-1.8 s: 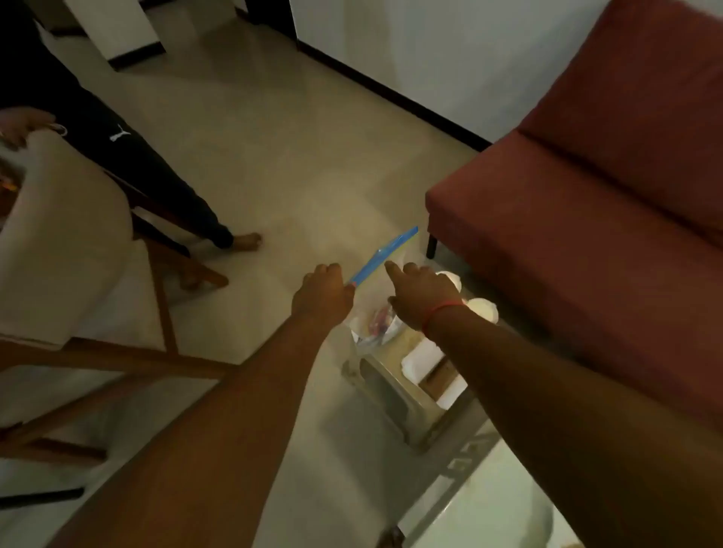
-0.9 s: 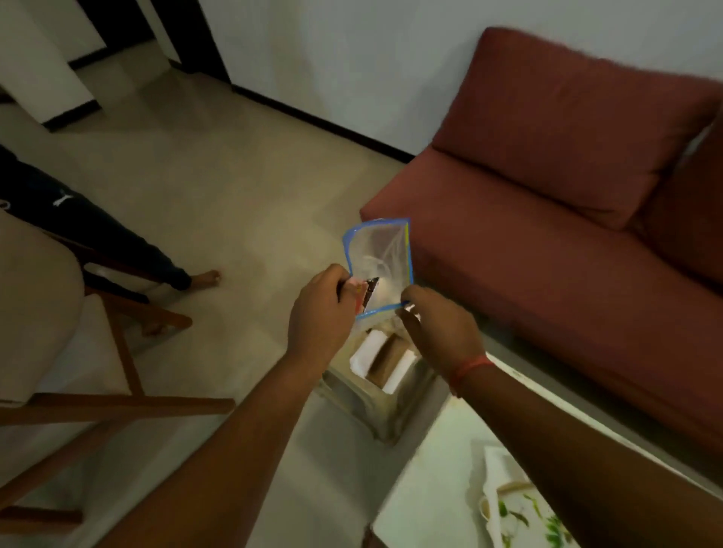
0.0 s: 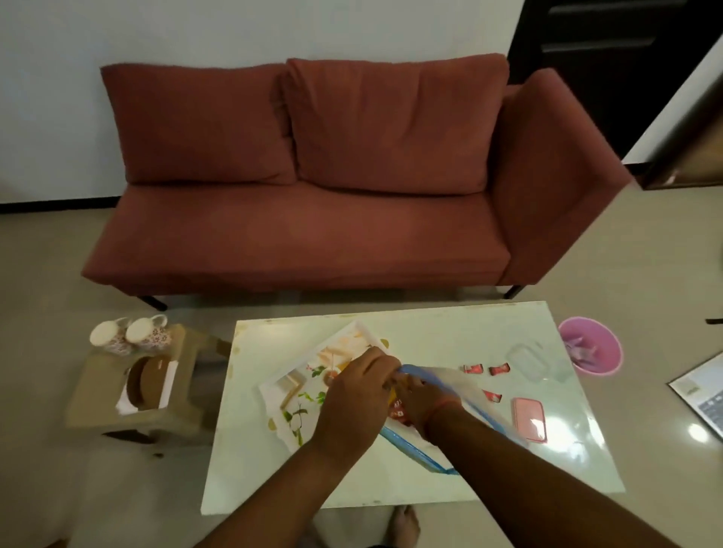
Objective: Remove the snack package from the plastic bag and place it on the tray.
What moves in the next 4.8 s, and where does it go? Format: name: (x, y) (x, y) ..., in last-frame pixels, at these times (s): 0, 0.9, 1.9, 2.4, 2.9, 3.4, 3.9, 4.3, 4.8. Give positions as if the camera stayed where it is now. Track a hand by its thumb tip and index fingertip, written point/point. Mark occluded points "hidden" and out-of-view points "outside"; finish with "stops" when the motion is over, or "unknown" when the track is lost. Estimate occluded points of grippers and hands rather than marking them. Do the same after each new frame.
clear zip bag with blue seal: (452, 416) (296, 395) (341, 407) (371, 387) (307, 423) (290, 457) outside (533, 414) (489, 386)
black salted peanuts packet: hidden (371, 350) hidden hidden hidden hidden hidden (338, 375) (338, 375)
red and yellow snack packet: (398, 404) (395, 384) hidden hidden hidden hidden hidden (377, 374) (377, 374)
left hand: (395, 378)/(395, 368) (266, 380)/(269, 387) (275, 351)/(280, 362) (253, 321)/(304, 333) (268, 355)/(267, 355) (256, 380)/(243, 393) (363, 392)/(377, 421) (448, 324)/(419, 281) (475, 362)/(449, 338)
right hand: (390, 392)/(390, 388) (381, 374)/(367, 354) (402, 427)/(369, 382) (411, 359)/(411, 361) (422, 399)/(397, 374) (470, 436)/(446, 445) (423, 444)/(430, 436) (522, 369)/(527, 366) (478, 378)/(484, 364)

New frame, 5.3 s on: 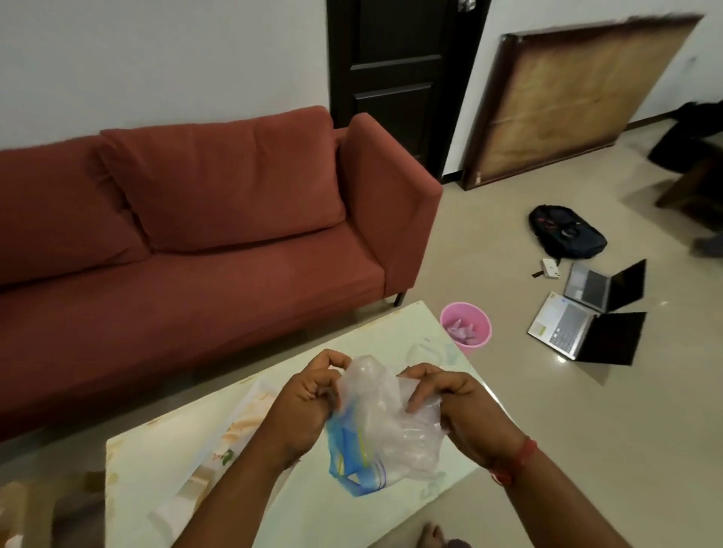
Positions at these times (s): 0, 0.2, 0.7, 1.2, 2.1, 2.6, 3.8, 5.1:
clear zip bag with blue seal: (382, 427) (434, 382) (506, 295) (472, 311) (405, 331) hidden hidden hidden
black salted peanuts packet: (252, 450) (252, 450) (252, 450) (252, 450) (252, 450) (245, 445) (264, 393) (264, 393)
red and yellow snack packet: (293, 429) (293, 429) (293, 429) (293, 429) (293, 429) (293, 429) (280, 432) (307, 411)
left hand: (335, 393)/(355, 391) (383, 361)/(399, 353) (449, 344)/(462, 337) (434, 404)/(438, 374) (230, 490)/(220, 480) (244, 446)/(241, 439) (278, 434)/(273, 446) (301, 446)/(294, 429)
right hand: (439, 420)/(409, 413) (470, 378)/(444, 379) (505, 316)/(501, 311) (473, 330)/(467, 315) (298, 433)/(299, 421) (250, 443)/(241, 432) (289, 431)/(288, 421) (307, 397)/(315, 388)

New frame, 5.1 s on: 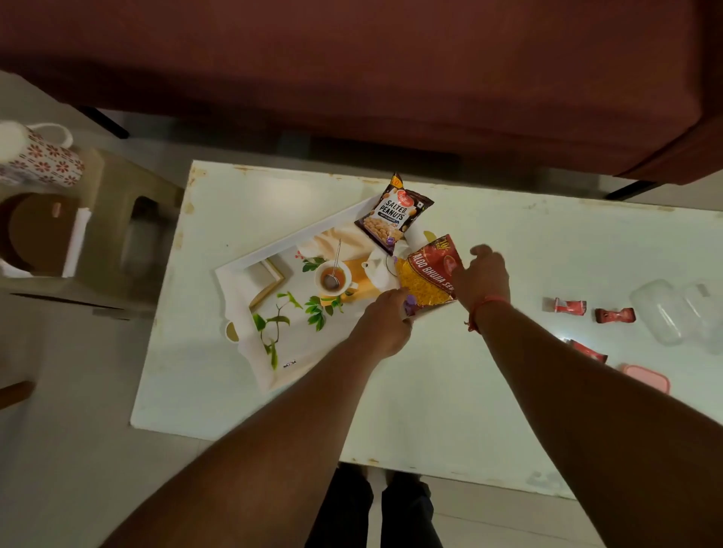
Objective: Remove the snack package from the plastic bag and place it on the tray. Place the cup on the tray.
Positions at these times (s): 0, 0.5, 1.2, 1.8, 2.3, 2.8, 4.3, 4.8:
white floral mug: outside outside outside outside outside outside (336, 255) (332, 252)
white floral mug: (36, 156) (36, 156) (36, 156) (36, 156) (13, 143) (34, 132) (334, 303) (340, 302)
left hand: (411, 319)/(409, 290) (313, 331)/(301, 295) (306, 327)/(290, 293) (74, 255)/(68, 228) outside outside (308, 274)/(345, 246) (312, 280)/(348, 240)
right hand: (453, 261)/(468, 252) (419, 189)/(432, 171) (427, 210)/(433, 218) (180, 234)/(198, 211) outside (9, 155)/outside (318, 321)/(339, 279) (320, 325)/(338, 273)

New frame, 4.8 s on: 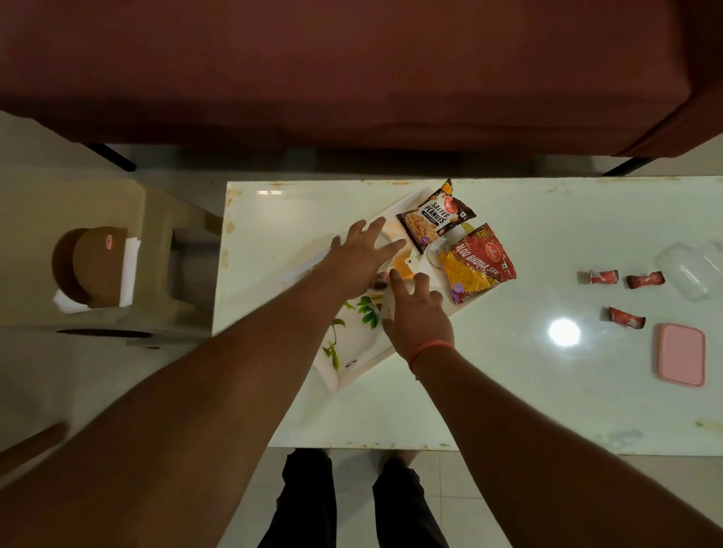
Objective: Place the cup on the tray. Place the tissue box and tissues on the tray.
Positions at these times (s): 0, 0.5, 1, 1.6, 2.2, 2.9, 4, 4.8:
brown wooden tissue holder: (90, 267) (90, 267) (90, 265) (112, 251) (306, 311) (323, 323) hidden (328, 315)
stack of white tissues: (129, 272) (129, 272) (129, 272) (129, 272) (129, 272) (129, 272) (149, 269) (231, 289)
left hand: (368, 279)/(399, 238) (208, 261)/(190, 210) (13, 255)/(31, 252) (25, 229)/(85, 238) (278, 312)/(294, 303) (270, 310)/(286, 309) (77, 280)/(59, 288) (186, 307)/(198, 292)
right hand: (385, 319)/(396, 269) (281, 276)/(298, 236) (59, 271)/(78, 253) (80, 247)/(84, 232) (300, 322)/(278, 314) (340, 335)/(338, 291) (121, 271)/(137, 267) (210, 296)/(206, 284)

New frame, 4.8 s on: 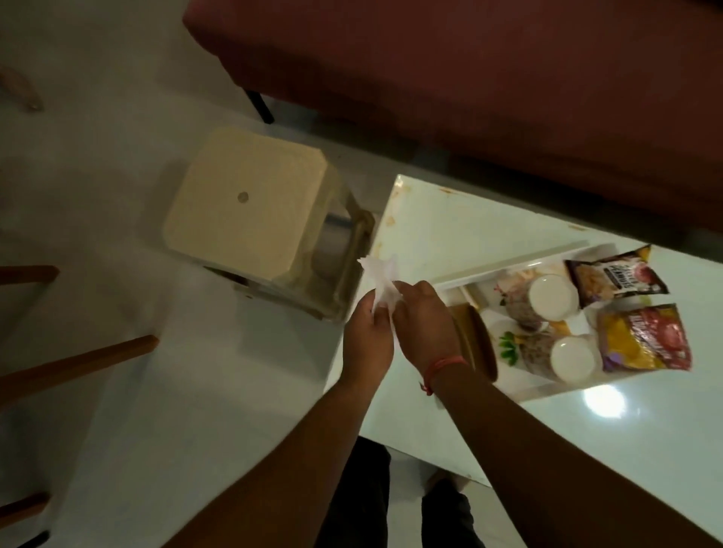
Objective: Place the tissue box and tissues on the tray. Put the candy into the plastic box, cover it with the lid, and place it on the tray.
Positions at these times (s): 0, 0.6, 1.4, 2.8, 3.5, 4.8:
stack of white tissues: (382, 282) (472, 310) (470, 349) (468, 342) hidden hidden
left hand: (379, 302)/(386, 289) (493, 358)/(508, 345) (469, 311)/(474, 299) (471, 300)/(465, 296) (552, 385)/(523, 327) outside
right hand: (402, 299)/(393, 282) (484, 325)/(479, 330) (502, 377)/(499, 363) (493, 380)/(496, 371) (542, 420)/(555, 400) outside

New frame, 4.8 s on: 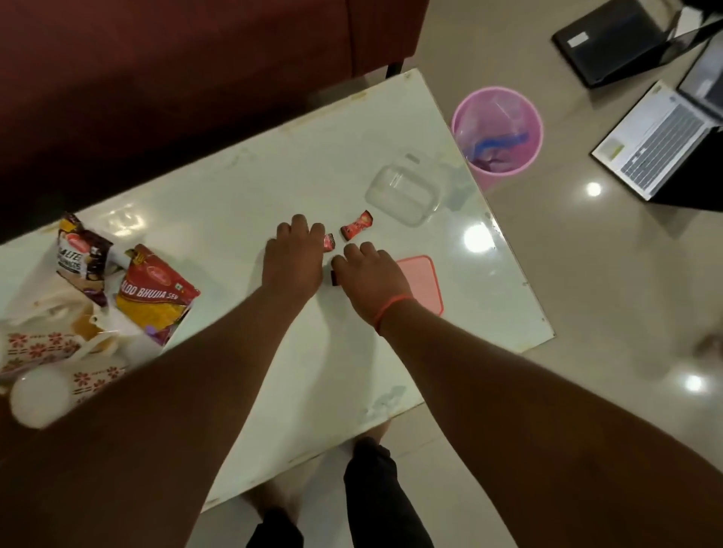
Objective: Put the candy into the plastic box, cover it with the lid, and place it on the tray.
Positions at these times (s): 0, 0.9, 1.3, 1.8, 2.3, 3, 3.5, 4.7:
red wrapped candy: (327, 242) (412, 160) (410, 175) (410, 175) (408, 178) (287, 232) (277, 238) hidden
red wrapped candy: (357, 225) (359, 224) (360, 224) (387, 213) (423, 186) (293, 260) (293, 266) hidden
red wrapped candy: (337, 276) (434, 176) (437, 182) (437, 182) (435, 189) (303, 251) (298, 253) hidden
small clear plastic box: (404, 192) (404, 192) (404, 192) (404, 192) (413, 181) (292, 242) (280, 248) (283, 247)
pink plastic lid: (420, 282) (420, 282) (420, 282) (420, 282) (420, 282) (420, 282) (402, 276) (285, 236)
left hand: (311, 258)/(312, 239) (415, 160)/(392, 144) (356, 236)/(340, 217) (384, 224)/(371, 209) (390, 199)/(378, 174) (263, 242)/(260, 210) (245, 261)/(227, 240) (255, 251)/(252, 242)
right hand: (359, 274)/(346, 264) (437, 164)/(453, 164) (410, 215)/(411, 204) (402, 208)/(399, 201) (455, 162)/(460, 155) (318, 256)/(315, 253) (382, 270)/(421, 256) (316, 237)/(311, 234)

